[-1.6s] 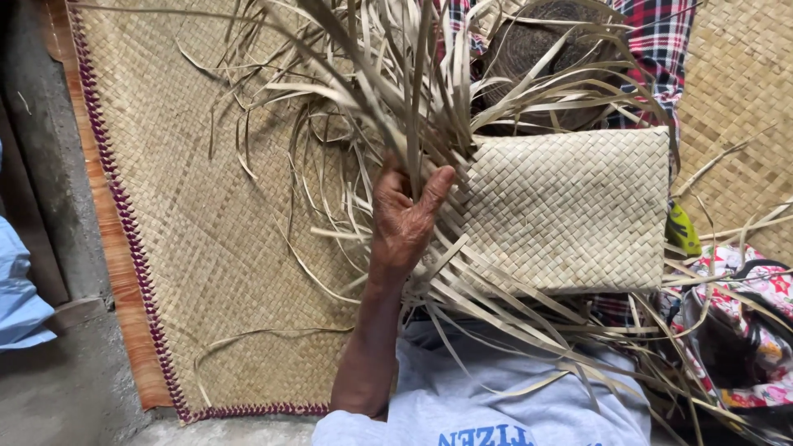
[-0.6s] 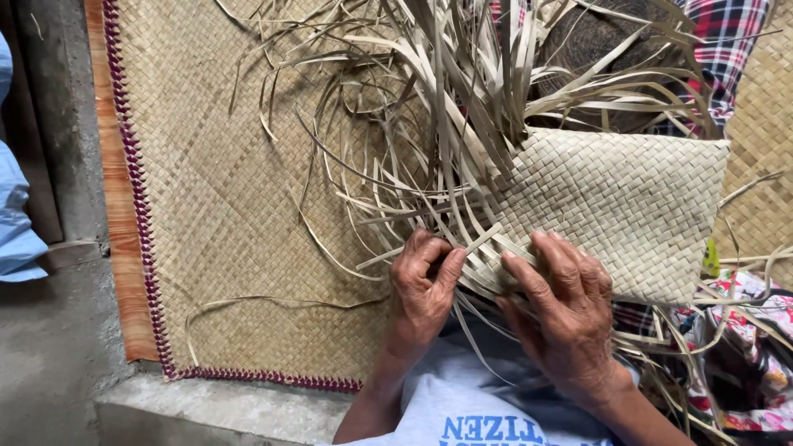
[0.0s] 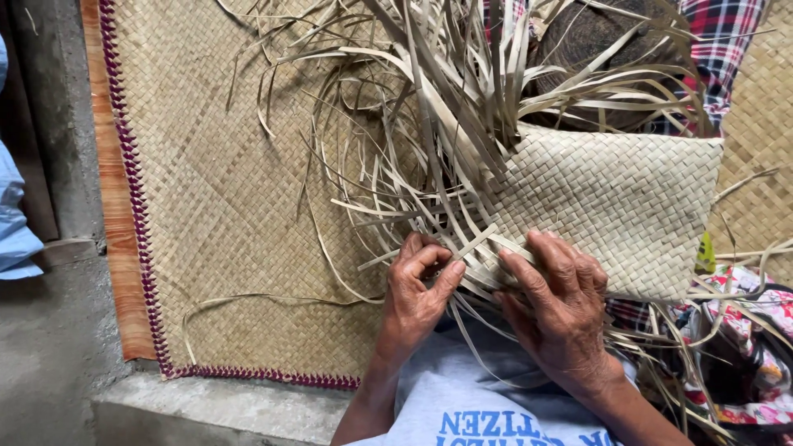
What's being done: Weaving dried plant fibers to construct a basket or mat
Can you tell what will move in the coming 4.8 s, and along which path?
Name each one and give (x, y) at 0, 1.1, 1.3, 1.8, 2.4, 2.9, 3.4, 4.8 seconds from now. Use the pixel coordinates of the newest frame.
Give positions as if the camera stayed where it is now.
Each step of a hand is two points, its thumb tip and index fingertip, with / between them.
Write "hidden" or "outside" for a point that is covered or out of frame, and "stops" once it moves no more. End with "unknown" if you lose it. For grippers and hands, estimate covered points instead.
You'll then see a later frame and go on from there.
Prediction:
partly woven straw basket with loose strands: (595, 213) (592, 216) (589, 218) (590, 217) (588, 218) (586, 214) (585, 216) (580, 220)
left hand: (464, 267)/(456, 263) (464, 272)/(465, 260) (471, 270)/(469, 267) (461, 260)/(462, 266) (455, 248)/(456, 263) (460, 258)/(459, 271) (456, 252)/(458, 260) (463, 251)/(464, 255)
right hand: (498, 294)/(505, 248) (461, 273)/(455, 236) (442, 265)/(451, 262) (497, 345)/(475, 320) (485, 300)/(484, 292) (442, 241)/(440, 245) (451, 219)/(450, 224) (489, 280)/(495, 277)

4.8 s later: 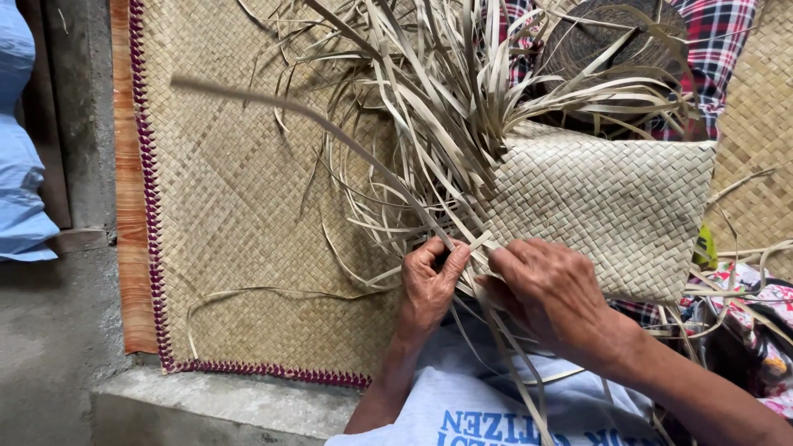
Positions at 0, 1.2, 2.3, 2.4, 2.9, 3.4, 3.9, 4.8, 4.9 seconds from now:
left hand: (470, 247)/(471, 252) (470, 251)/(468, 252) (475, 242)/(477, 250) (475, 243)/(476, 248) (487, 258)/(482, 268) (477, 250)/(475, 243) (477, 239)/(472, 242) (478, 235)/(467, 227) (481, 237)/(463, 225)
right hand: (495, 277)/(501, 273) (467, 230)/(450, 234) (511, 244)/(496, 243) (494, 244)/(489, 243) (460, 215)/(470, 218) (465, 225)/(481, 212) (492, 304)/(466, 282) (522, 379)/(495, 356) (524, 355)/(515, 342)

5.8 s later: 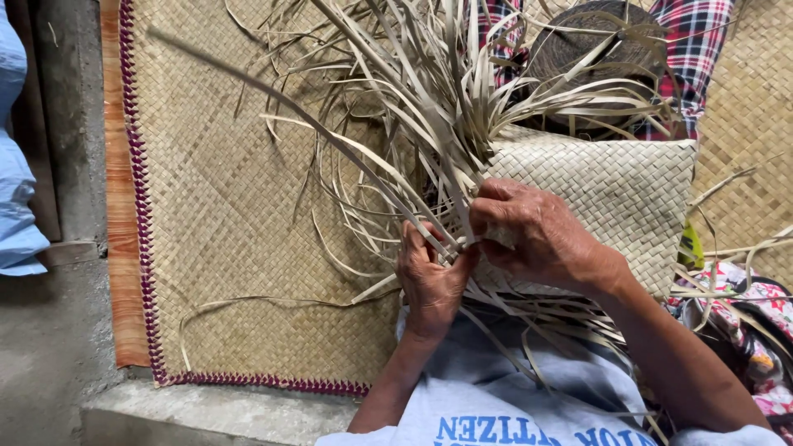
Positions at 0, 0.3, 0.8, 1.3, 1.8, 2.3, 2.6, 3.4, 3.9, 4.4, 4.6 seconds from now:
partly woven straw basket with loose strands: (567, 218) (569, 217) (570, 219) (570, 219) (570, 215) (577, 203) (570, 206) (571, 203) (568, 209) (568, 210) (564, 214)
left hand: (480, 244)/(442, 241) (485, 238)/(462, 251) (479, 244)/(463, 251) (446, 228)/(447, 265) (418, 215)/(443, 224) (436, 281)/(419, 267) (458, 330)/(471, 313) (443, 228)/(436, 232) (442, 231)/(443, 233) (457, 245)/(453, 249) (455, 251)/(452, 257)
right hand: (483, 245)/(472, 227) (473, 201)/(466, 196) (617, 152)/(606, 149) (523, 241)/(492, 195) (471, 231)/(460, 231) (473, 223)/(464, 218) (475, 223)/(466, 219) (476, 225)/(466, 222) (473, 231)/(464, 217) (477, 239)/(478, 208) (505, 227)/(498, 218)

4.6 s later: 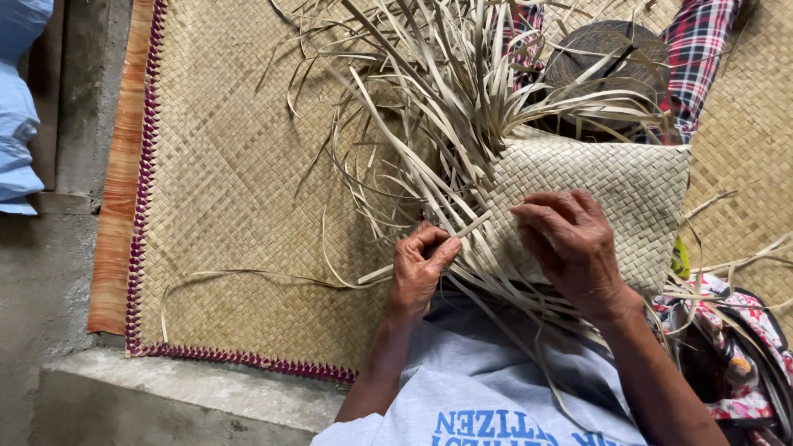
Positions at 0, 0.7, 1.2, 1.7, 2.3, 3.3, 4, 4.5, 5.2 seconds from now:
left hand: (462, 242)/(458, 248) (465, 249)/(458, 265) (457, 247)/(454, 265) (463, 255)/(464, 256) (457, 252)/(459, 258) (464, 254)/(461, 267) (459, 251)/(468, 250) (463, 243)/(463, 249) (471, 251)/(471, 256)
right hand: (518, 220)/(513, 210) (500, 209)/(498, 214) (500, 217)/(494, 220) (451, 243)/(449, 231) (489, 317)/(463, 296) (436, 203)/(441, 208) (449, 246)/(457, 243) (488, 268)/(476, 270) (466, 225)/(462, 226)

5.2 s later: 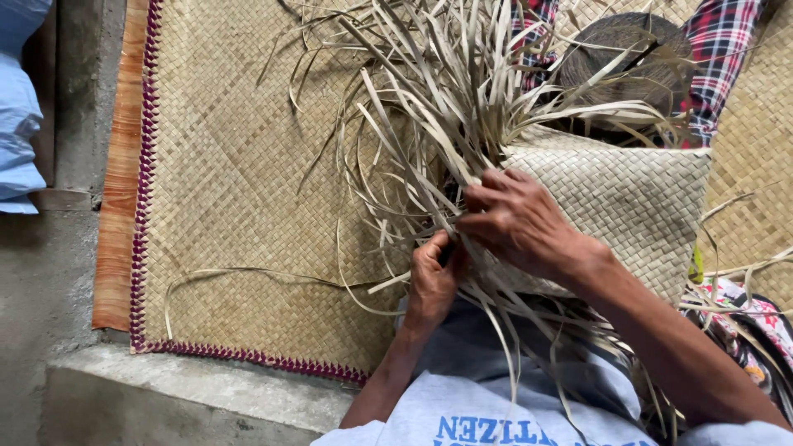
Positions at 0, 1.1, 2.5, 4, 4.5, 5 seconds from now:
partly woven straw basket with loose strands: (585, 223) (586, 226) (585, 228) (587, 228) (586, 221) (620, 220)
left hand: (478, 249)/(479, 253) (475, 252)/(471, 253) (483, 238)/(481, 241) (486, 222)/(481, 224) (480, 212)/(479, 223) (542, 217)/(533, 226)
right hand: (473, 222)/(469, 223) (458, 216)/(448, 215) (490, 229)/(488, 230) (513, 280)/(507, 286) (484, 346)/(471, 330) (493, 300)/(479, 291)

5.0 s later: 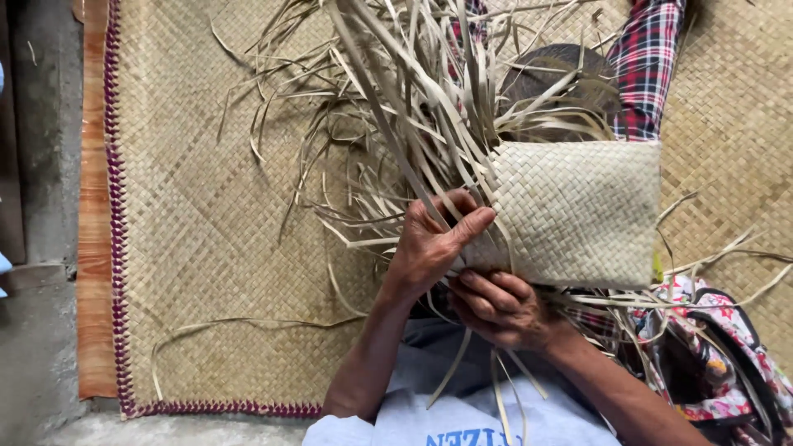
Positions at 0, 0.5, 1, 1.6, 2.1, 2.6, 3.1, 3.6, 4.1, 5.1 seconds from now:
partly woven straw basket with loose strands: (558, 213) (545, 208) (538, 203) (543, 199) (541, 195) (539, 202) (540, 214) (539, 215) (537, 207) (531, 197)
left hand: (488, 218)/(483, 227) (481, 217)/(465, 200) (479, 218)/(435, 189) (489, 220)/(455, 220) (475, 218)/(454, 218) (481, 221)/(433, 152) (466, 212)/(439, 213) (457, 212)/(453, 240) (451, 208)/(465, 222) (415, 276)/(399, 231)
right hand: (463, 302)/(449, 296) (467, 316)/(451, 315) (632, 362)/(590, 340) (532, 219)/(526, 210) (473, 212)/(473, 212) (527, 172)/(531, 163) (643, 201)/(576, 182) (744, 169)/(673, 157) (492, 229)/(480, 206) (466, 257)/(461, 201)

